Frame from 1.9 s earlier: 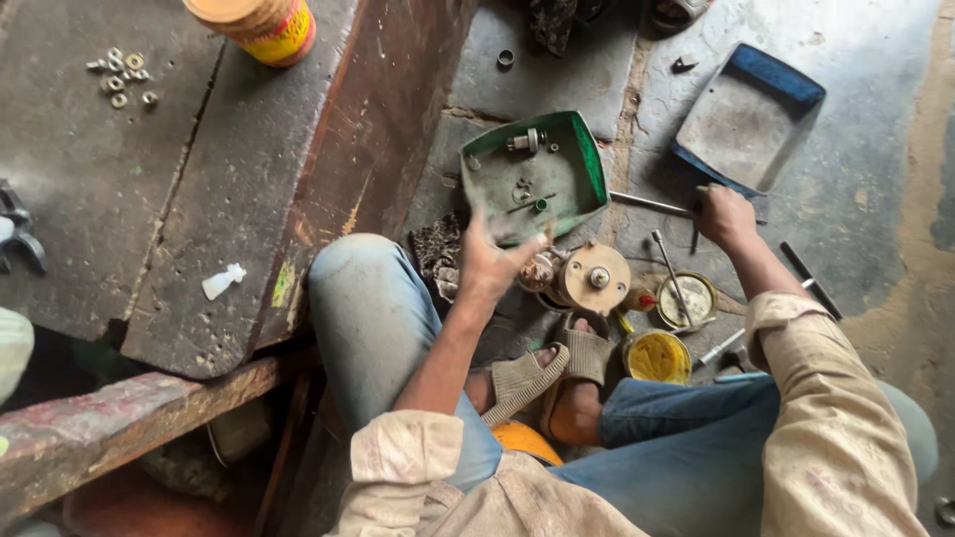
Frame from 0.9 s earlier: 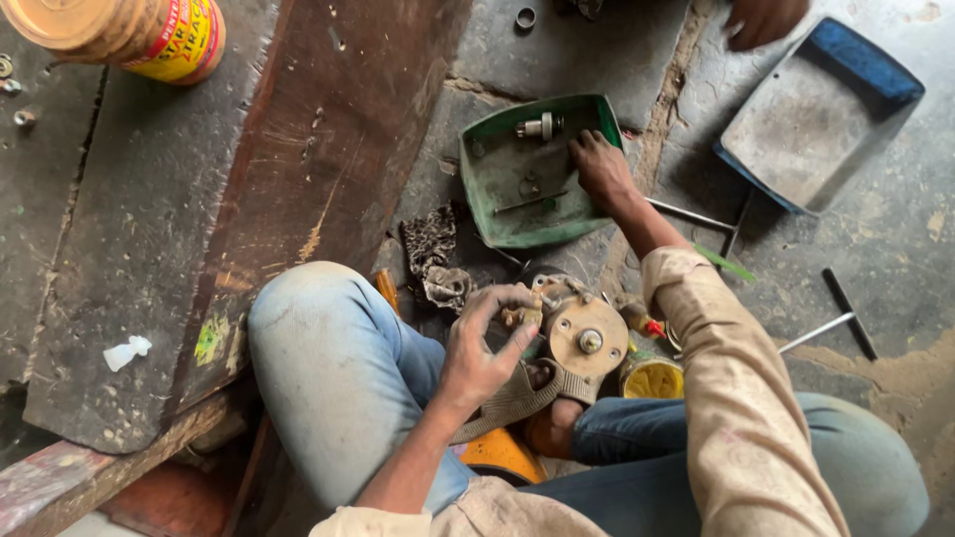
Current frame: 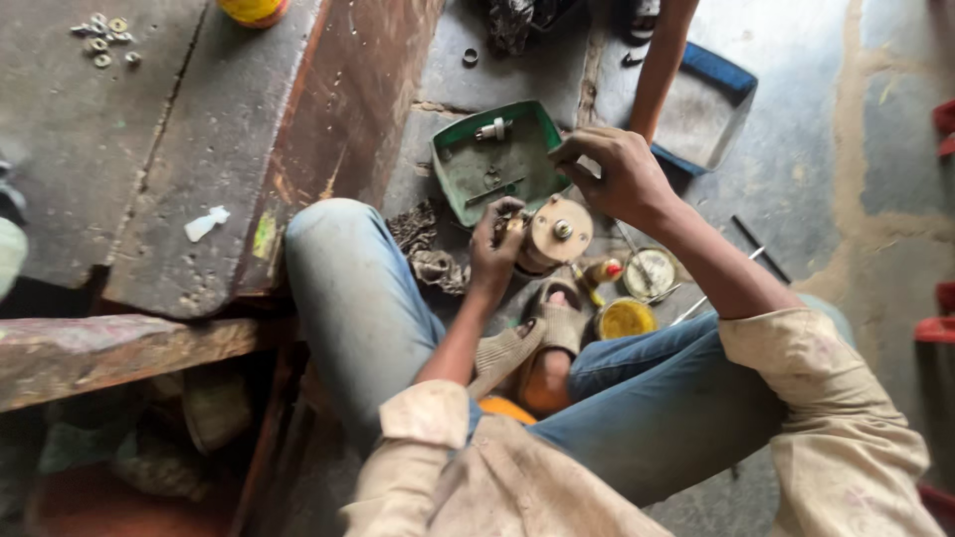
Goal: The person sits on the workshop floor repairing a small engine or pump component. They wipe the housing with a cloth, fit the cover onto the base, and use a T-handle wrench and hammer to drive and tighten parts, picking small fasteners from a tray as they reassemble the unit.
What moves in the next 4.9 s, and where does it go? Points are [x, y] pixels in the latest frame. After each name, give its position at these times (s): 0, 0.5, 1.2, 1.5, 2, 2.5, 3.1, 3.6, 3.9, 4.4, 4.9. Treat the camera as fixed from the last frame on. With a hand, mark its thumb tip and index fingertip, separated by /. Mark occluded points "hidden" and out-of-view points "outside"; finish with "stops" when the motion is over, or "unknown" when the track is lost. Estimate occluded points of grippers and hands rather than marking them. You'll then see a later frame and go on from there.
starter motor with round beige cover: [548, 233] [533, 239] [528, 246] [524, 247] [526, 246] [547, 234] [549, 234] [547, 232] [549, 231] [549, 230] [556, 228]
left hand: [516, 228]/[517, 207] [517, 237]/[512, 205] [517, 246]/[508, 206] [523, 246]/[509, 208] [519, 235]/[509, 205] [517, 236]/[520, 224] [516, 234]/[522, 219] [516, 234]/[506, 222] [511, 232]/[515, 218] [522, 232]/[518, 219] [498, 185]/[526, 200]
right hand: [564, 168]/[560, 157] [523, 216]/[521, 204] [524, 253]/[521, 230] [523, 250]/[515, 216] [524, 257]/[509, 216] [599, 191]/[615, 189] [563, 283]/[570, 224] [533, 272]/[556, 211] [531, 269]/[563, 209] [526, 270]/[573, 198] [535, 254]/[575, 195]

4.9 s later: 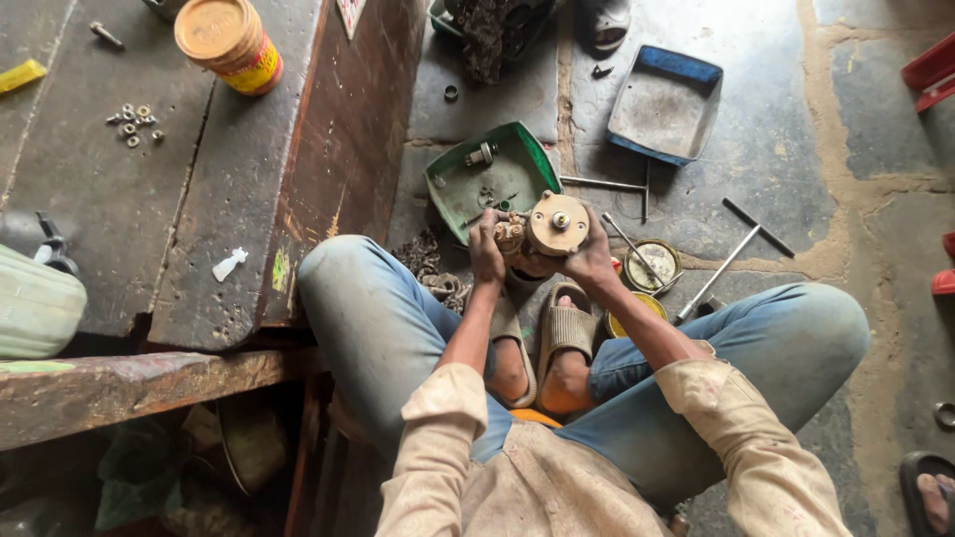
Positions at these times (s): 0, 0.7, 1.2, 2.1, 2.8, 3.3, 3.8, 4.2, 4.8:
starter motor with round beige cover: [545, 228] [583, 232] [569, 234] [557, 246] [558, 245] [563, 243] stops
small metal washer: hidden hidden hidden hidden hidden [560, 150] [580, 217] stops
left hand: [484, 197]/[513, 208] [530, 211]/[547, 216] [512, 215]/[524, 211] [503, 232]/[523, 232] [504, 229]/[525, 231] [505, 233]/[516, 229] [510, 225]/[528, 226] stops
right hand: [528, 254]/[556, 195] [566, 264]/[598, 206] [622, 253]/[609, 207] [504, 166]/[491, 158] [505, 160]/[503, 153] [562, 153]/[553, 142] [587, 228]/[585, 205] stops

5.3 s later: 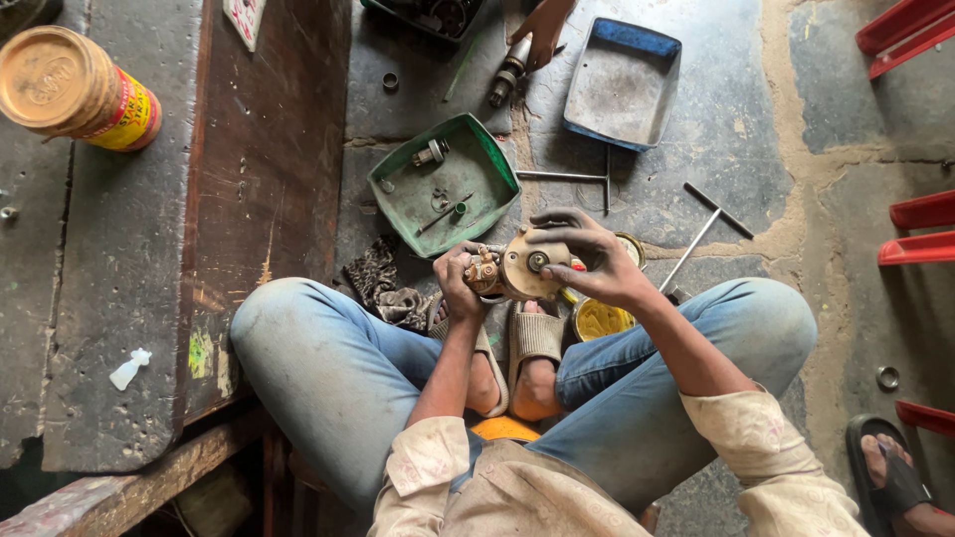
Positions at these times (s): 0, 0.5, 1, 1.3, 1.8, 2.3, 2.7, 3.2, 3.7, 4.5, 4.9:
starter motor with round beige cover: [519, 265] [518, 267] [519, 267] [521, 267] [520, 268] [521, 268] [527, 272] [526, 277] [530, 282] [521, 266] [519, 265]
small metal washer: [537, 261] [534, 264] [537, 262] [537, 265] [536, 265] [539, 263] [542, 269] [545, 277] [548, 280] [536, 262] [535, 262]
right hand: [546, 276]/[534, 246] [547, 274]/[538, 253] [547, 275]/[541, 251] [551, 271]/[542, 253] [549, 272]/[541, 255] [555, 274]/[543, 229] [500, 178]/[500, 165] [425, 185]/[430, 167] [459, 174]/[456, 170] [566, 240]/[555, 231] [554, 244]/[552, 242]

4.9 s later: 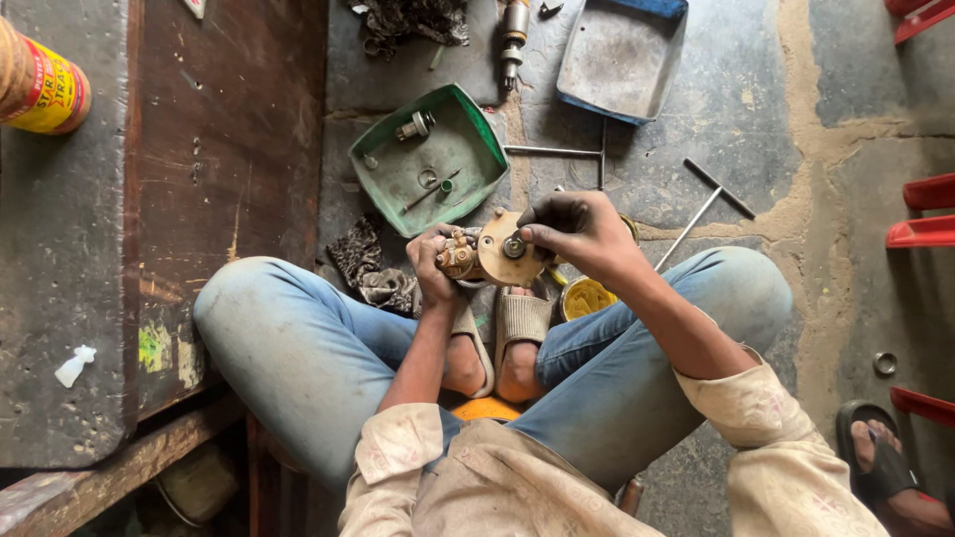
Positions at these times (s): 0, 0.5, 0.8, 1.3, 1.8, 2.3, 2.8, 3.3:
right hand: [526, 233]/[525, 230] [526, 243]/[524, 238] [529, 231]/[527, 229] [527, 226]/[526, 222] [525, 229]/[523, 217] [503, 255]/[517, 225] stops

